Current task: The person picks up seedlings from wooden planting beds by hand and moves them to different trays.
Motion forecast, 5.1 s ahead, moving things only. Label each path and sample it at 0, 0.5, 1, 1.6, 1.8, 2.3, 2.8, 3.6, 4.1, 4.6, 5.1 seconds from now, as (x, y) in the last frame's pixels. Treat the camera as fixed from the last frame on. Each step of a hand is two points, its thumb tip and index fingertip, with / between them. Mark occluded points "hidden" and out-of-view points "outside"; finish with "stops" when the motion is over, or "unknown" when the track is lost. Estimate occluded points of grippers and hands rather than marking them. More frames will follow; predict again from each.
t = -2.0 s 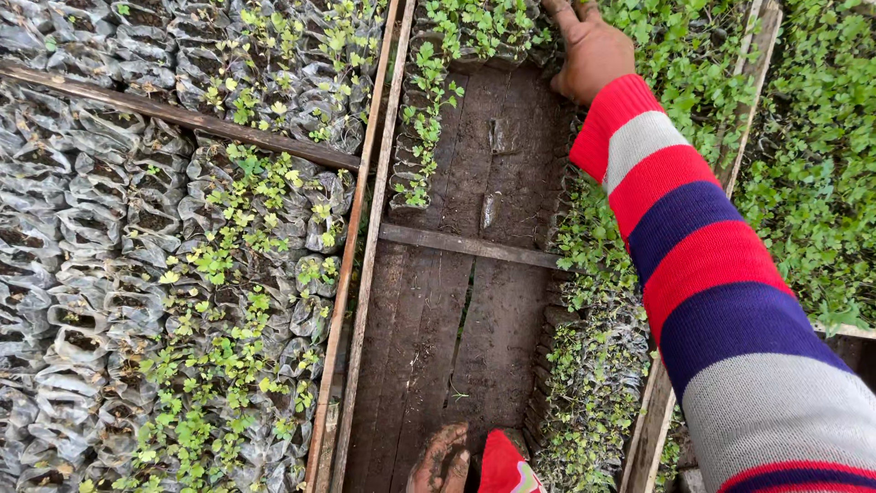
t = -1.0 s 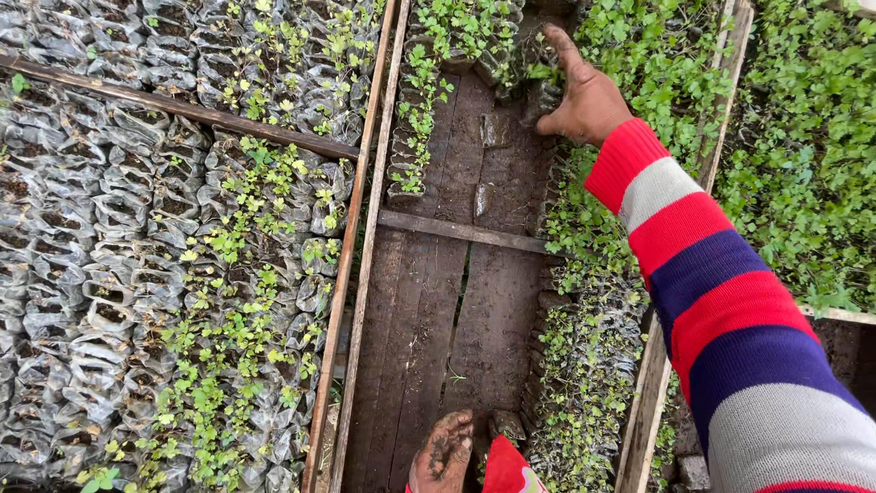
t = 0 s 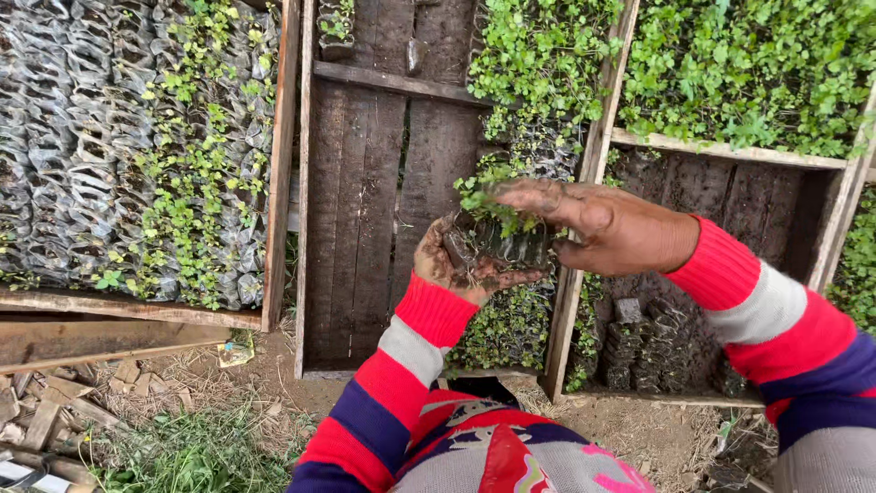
bunch of seedlings in small soil bags: (504, 230) (504, 248) (517, 282) (513, 273) (504, 261) (504, 266) (498, 288) (486, 310) (475, 306) stops
left hand: (465, 215)/(518, 212) (462, 247)/(516, 243) (481, 297)/(529, 281) (449, 297)/(480, 258) (448, 255)/(474, 244) (465, 287)/(465, 280) (443, 297)/(485, 263) (462, 305)/(499, 292) (449, 312)/(482, 292) (425, 352)/(473, 325) (422, 325)/(471, 316)
right hand: (568, 253)/(498, 199) (540, 264)/(551, 233) (555, 275)/(555, 255) (571, 279)/(583, 247) (540, 340)/(540, 331) (558, 345)/(557, 356) (576, 269)/(571, 271) (502, 328)/(515, 271) (506, 307)/(505, 267) (497, 312)/(496, 274) (503, 310)/(497, 280)

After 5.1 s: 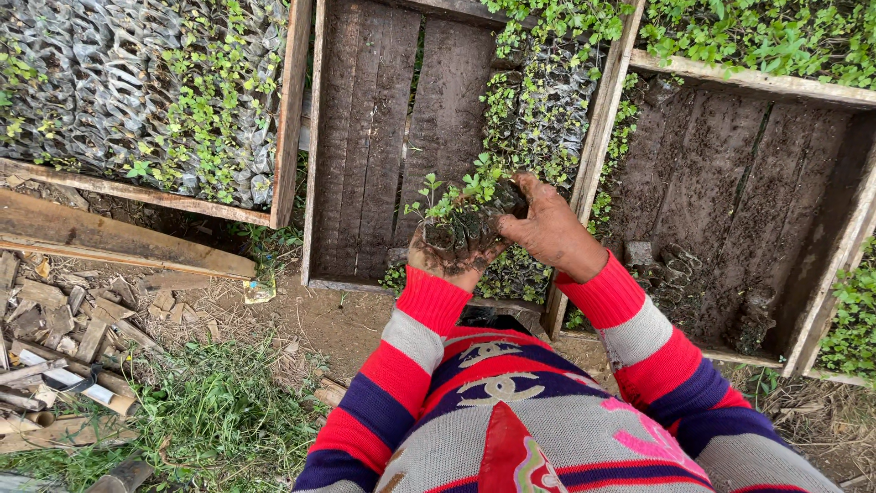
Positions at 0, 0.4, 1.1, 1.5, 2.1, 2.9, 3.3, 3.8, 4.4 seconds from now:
bunch of seedlings in small soil bags: (468, 215) (508, 225) (559, 276) (566, 343) (633, 397) outside (830, 486) outside outside
left hand: (414, 220)/(458, 204) (453, 222)/(507, 211) (499, 259)/(535, 258) (530, 303)/(572, 317) (596, 356)/(612, 363) (718, 463)/(723, 466) (820, 473)/(816, 483) outside outside
right hand: (498, 221)/(496, 195) (526, 245)/(547, 193) (581, 326)/(632, 263) (566, 386)/(625, 343) (639, 447)/(692, 423) outside outside outside outside

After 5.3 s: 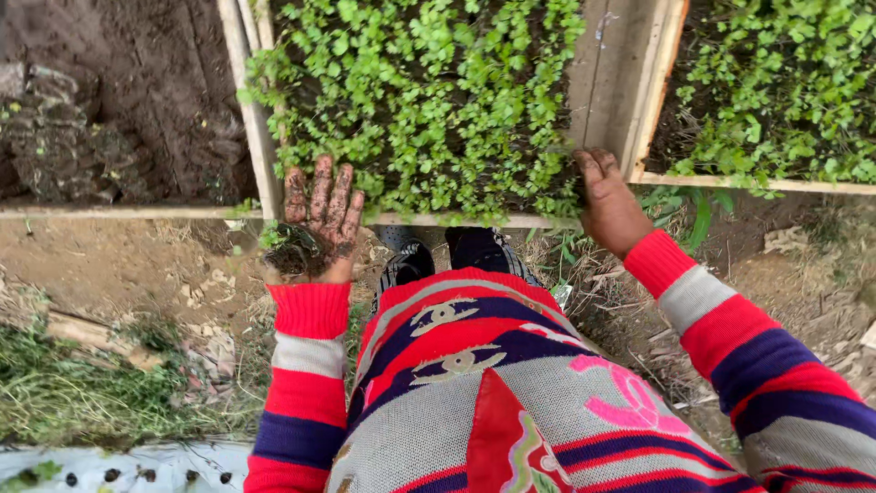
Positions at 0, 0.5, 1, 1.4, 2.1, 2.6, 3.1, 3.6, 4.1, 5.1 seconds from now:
bunch of seedlings in small soil bags: (290, 246) (112, 452) (179, 416) (335, 206) outside outside hidden hidden hidden hidden
left hand: (263, 254)/(290, 172) (105, 477)/(66, 422) (168, 444)/(166, 362) (320, 204)/(338, 163) (409, 140)/(423, 120) (385, 224)/(387, 216) (345, 262)/(353, 254) (200, 362)/(205, 345) (44, 370)/(66, 350) outside
right hand: (600, 215)/(577, 155) (622, 182)/(625, 140) (639, 178)/(649, 179) (485, 165)/(462, 121) outside outside outside (185, 261)/(160, 252) (10, 209)/outside outside

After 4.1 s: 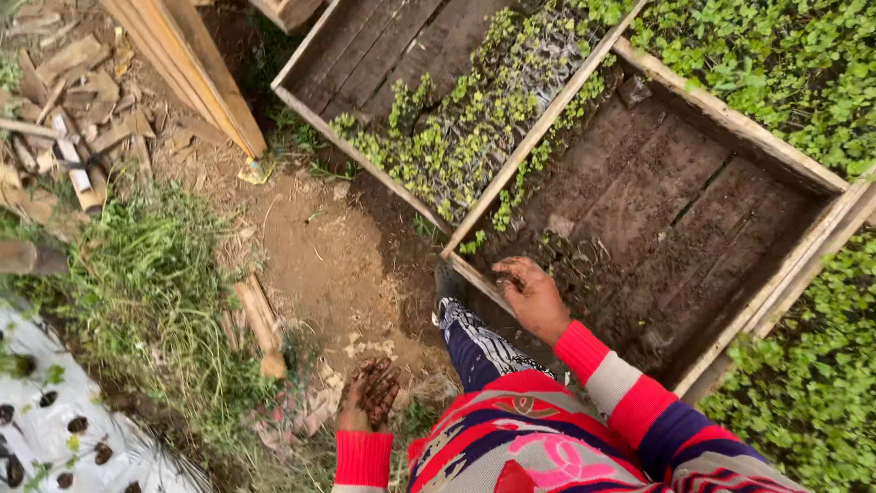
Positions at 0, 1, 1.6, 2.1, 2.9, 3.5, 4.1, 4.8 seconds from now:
small bunch of bagged seedlings: hidden outside outside outside outside outside outside (401, 54)
left hand: (361, 378)/(373, 369) (447, 174)/(453, 174) (410, 153)/(419, 169) unknown
right hand: (508, 289)/(495, 278) (572, 73)/(570, 61) outside outside outside outside outside (444, 108)/(445, 104)

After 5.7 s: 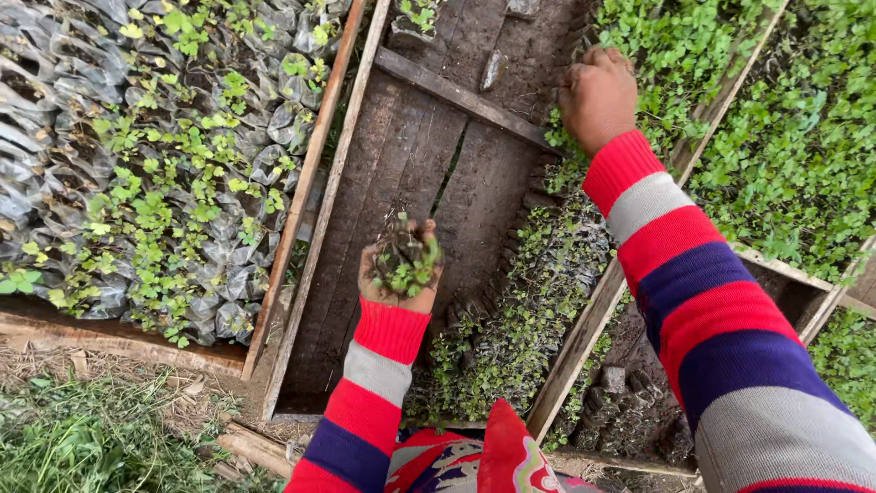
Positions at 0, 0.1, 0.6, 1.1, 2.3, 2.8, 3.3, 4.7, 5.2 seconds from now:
small bunch of bagged seedlings: (404, 260) (408, 245) (414, 226) (440, 272) (469, 273) (468, 285) (448, 305) (515, 427) (594, 458)
single seedling in a soil bag: (568, 85) (565, 90) (494, 125) (463, 238) hidden hidden hidden hidden hidden
seedling in a dark soil bag: hidden hidden hidden hidden hidden hidden (596, 62) outside outside
left hand: (381, 253)/(412, 232) (385, 240)/(421, 216) (385, 213)/(411, 202) (419, 239)/(433, 224) (465, 238)/(459, 201) (457, 268)/(483, 246) (428, 288)/(451, 260) (533, 404)/(535, 401) unknown
right hand: (560, 93)/(571, 91) (560, 89)/(571, 92) (515, 128)/(516, 128) (470, 243)/(471, 245) (502, 210)/(483, 208) (542, 127)/(547, 101) (578, 101)/(608, 32) outside/(631, 487) outside

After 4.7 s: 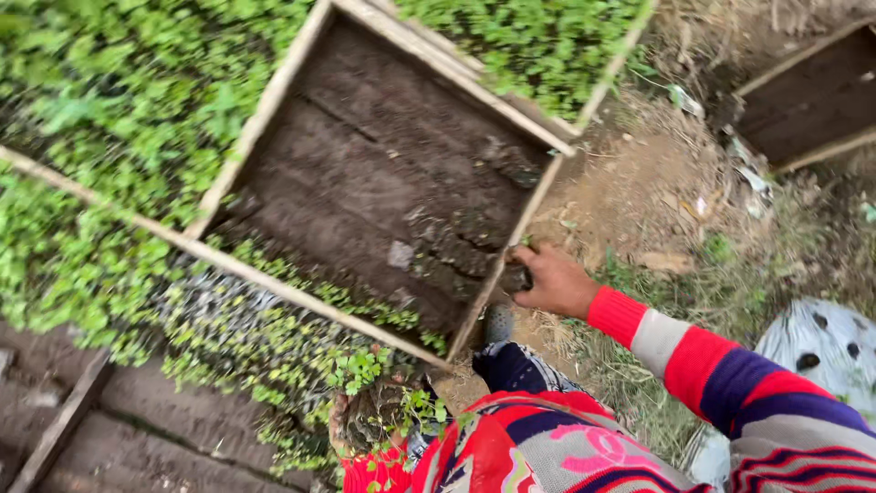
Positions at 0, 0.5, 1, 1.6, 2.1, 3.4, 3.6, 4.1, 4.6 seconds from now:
small bunch of bagged seedlings: (376, 408) (449, 321) (517, 238) (497, 186) (533, 178) (584, 91) (601, 67) (581, 63) (608, 10)
seedling in a dark soil bag: (516, 275) (678, 348) (711, 280) (699, 17) outside outside outside outside outside
right hand: (518, 308)/(508, 274) (662, 364)/(677, 350) (692, 295)/(701, 285) (695, 29)/(703, 3) outside outside outside outside outside

